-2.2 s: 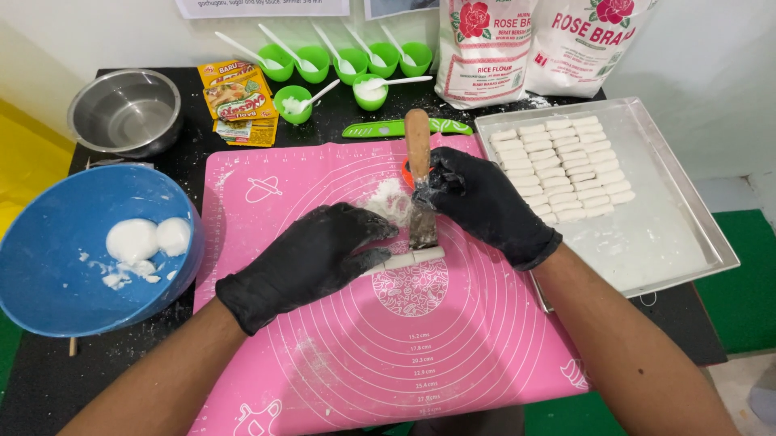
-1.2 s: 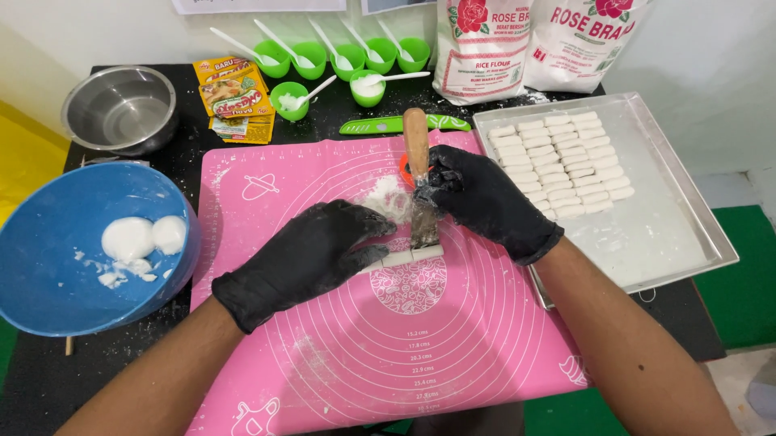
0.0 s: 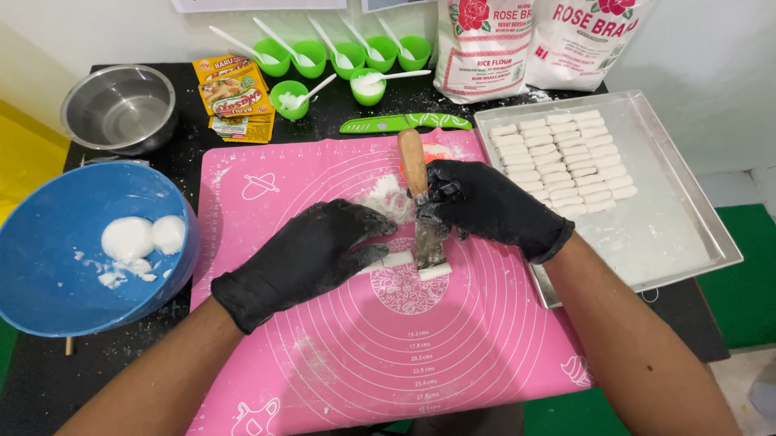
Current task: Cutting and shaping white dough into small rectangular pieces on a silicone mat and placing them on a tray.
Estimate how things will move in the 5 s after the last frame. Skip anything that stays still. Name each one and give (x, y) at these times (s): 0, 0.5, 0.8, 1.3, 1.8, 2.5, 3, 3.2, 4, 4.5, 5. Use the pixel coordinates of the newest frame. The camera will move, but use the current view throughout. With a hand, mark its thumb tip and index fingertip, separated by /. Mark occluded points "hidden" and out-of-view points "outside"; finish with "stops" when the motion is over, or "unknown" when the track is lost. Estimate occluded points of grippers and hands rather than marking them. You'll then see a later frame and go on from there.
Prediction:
wooden-handled metal scraper: (421, 200) (421, 236) (430, 258) (434, 207) (442, 152) (432, 209) (443, 201) (479, 122) (468, 153) (464, 136) (464, 136)
small white dough piece: (434, 271) (455, 299) (479, 311) (455, 288) (413, 239) (395, 218) (396, 218) (396, 219) (389, 213) (386, 191) (395, 200)
left hand: (390, 253)/(390, 234) (390, 251)/(391, 236) (389, 251)/(386, 238) (397, 239)/(403, 220) (392, 218)/(430, 239) (380, 204)/(407, 221) (377, 202)/(406, 220) (379, 204)/(412, 225) (388, 219)/(414, 219) (360, 188)/(405, 196) (360, 190)/(409, 199)
right hand: (433, 215)/(421, 176) (434, 246)/(416, 218) (450, 271)/(420, 251) (434, 212)/(418, 189) (434, 170)/(438, 145) (423, 208)/(454, 184) (431, 208)/(435, 201) (467, 147)/(481, 111) (477, 154)/(477, 130) (424, 174)/(426, 147) (397, 215)/(401, 182)

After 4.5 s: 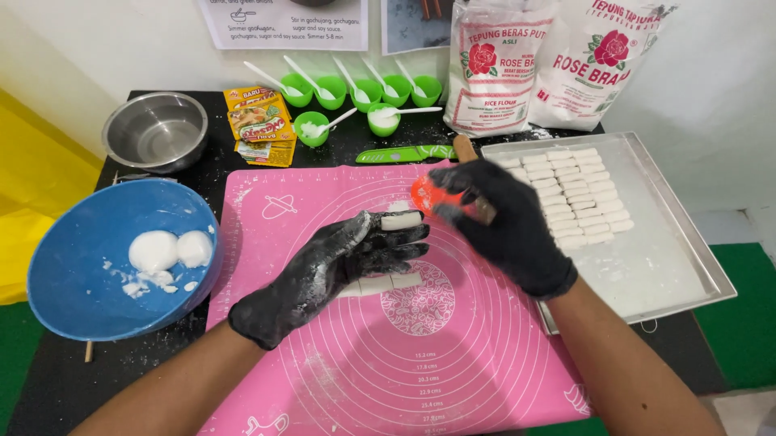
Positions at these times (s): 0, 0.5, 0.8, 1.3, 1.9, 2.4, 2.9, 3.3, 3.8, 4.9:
small white dough piece: (401, 220) (409, 229) (416, 238) (418, 243) (416, 241) (411, 234) (408, 233) (409, 231) (407, 231) (400, 236)
left hand: (377, 217)/(417, 225) (376, 218)/(419, 228) (376, 229)/(422, 228) (375, 231)/(422, 233) (374, 228)/(422, 227) (371, 216)/(420, 232) (375, 214)/(417, 223) (367, 228)/(407, 223) (373, 230)/(408, 221) (385, 237)/(418, 238)
right hand: (435, 205)/(438, 181) (409, 242)/(414, 212) (408, 253)/(412, 222) (410, 254)/(408, 230) (410, 251)/(409, 226) (408, 250)/(407, 223) (407, 247)/(404, 213) (409, 240)/(407, 212) (407, 245)/(407, 217) (421, 237)/(415, 222)

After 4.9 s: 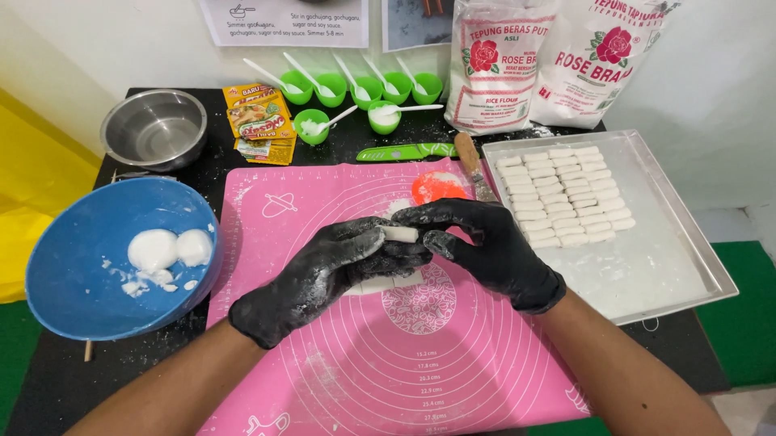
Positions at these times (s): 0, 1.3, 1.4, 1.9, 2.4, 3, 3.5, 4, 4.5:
small white dough piece: (399, 234) (408, 234) (413, 236) (414, 238) (415, 226) (542, 157) (556, 251) (545, 254) (545, 254)
left hand: (384, 235)/(417, 236) (385, 222)/(422, 226) (377, 222)/(422, 223) (367, 216)/(423, 229) (375, 218)/(421, 220) (376, 215)/(395, 194) (373, 222)/(395, 204) stops
right hand: (421, 235)/(414, 220) (406, 255)/(406, 221) (408, 254)/(410, 223) (413, 247)/(411, 219) (416, 240)/(417, 209) (521, 172)/(532, 141) (558, 262)/(544, 239) (551, 265)/(542, 239) (546, 267)/(541, 234)

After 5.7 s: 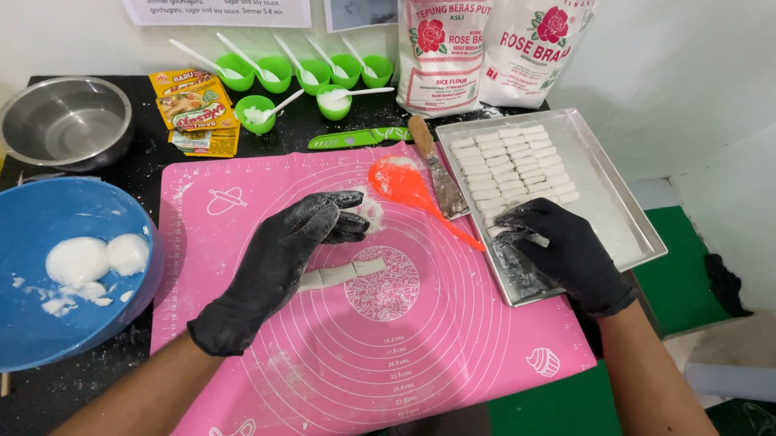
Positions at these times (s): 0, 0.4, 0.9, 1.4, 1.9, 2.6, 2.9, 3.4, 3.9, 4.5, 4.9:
wooden-handled metal scraper: (435, 166) (435, 166) (435, 166) (435, 166) (435, 166) (435, 166) (435, 166) (435, 166) (435, 166) (428, 167) (392, 157)
left hand: (331, 209)/(359, 201) (333, 210)/(358, 200) (335, 210)/(363, 201) (334, 206)/(362, 203) (334, 207)/(361, 205) (332, 211)/(357, 210) (331, 212)/(362, 214) (332, 207)/(359, 205) (324, 214)/(325, 195) (330, 225)/(333, 199) (331, 231)/(334, 208)
right hand: (513, 239)/(504, 217) (514, 240)/(510, 219) (502, 243)/(500, 227) (503, 245)/(500, 229) (510, 242)/(497, 225) (519, 236)/(509, 216) (517, 238)/(508, 218) (524, 232)/(516, 210) (432, 193)/(432, 167) (434, 180)/(436, 143) (419, 178)/(416, 136)

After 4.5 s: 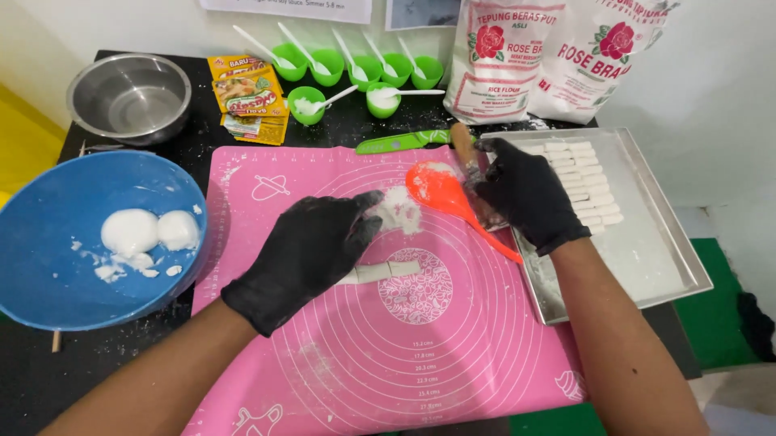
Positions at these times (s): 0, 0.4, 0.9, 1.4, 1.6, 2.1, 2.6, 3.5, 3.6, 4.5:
wooden-handled metal scraper: (474, 174) (446, 162) (419, 184) (411, 192) (410, 194) (414, 183) (413, 183) (412, 184) (407, 190) (404, 200)
left hand: (372, 222)/(376, 197) (373, 229)/(377, 205) (373, 230)/(376, 211) stops
right hand: (474, 188)/(481, 150) (464, 184)/(466, 142) (420, 205)/(424, 191) (410, 216)/(411, 197) (410, 221)/(407, 196) (415, 202)/(421, 183) (412, 205)/(416, 184) (413, 205)/(418, 180) (410, 210)/(412, 183) (409, 217)/(401, 198)

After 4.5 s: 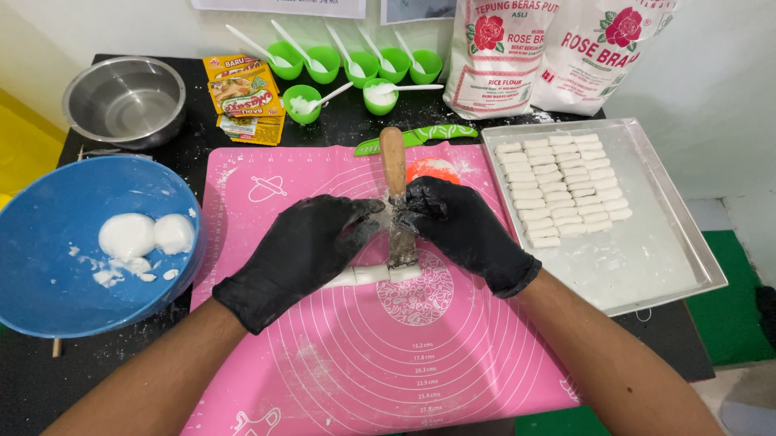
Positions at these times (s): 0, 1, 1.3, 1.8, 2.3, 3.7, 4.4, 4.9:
wooden-handled metal scraper: (398, 200) (401, 207) (395, 180) (394, 183) (399, 188) (453, 150) (439, 206) (428, 224)
small white dough piece: (405, 272) (410, 280) (413, 280) (414, 285) (418, 291) (407, 219) (396, 218) (392, 218)
left hand: (371, 227)/(368, 214) (406, 253)/(400, 198) (426, 279)/(439, 220) (420, 291)/(449, 222) (427, 297)/(457, 230) (387, 215)/(411, 228) (380, 207)/(410, 216) (381, 203)/(409, 213)
right hand: (406, 216)/(397, 197) (405, 220)/(404, 197) (411, 221)/(411, 221) (414, 230)/(413, 228) (416, 227)/(415, 230) (446, 168)/(448, 145) (431, 206)/(440, 195) (411, 228)/(421, 208)

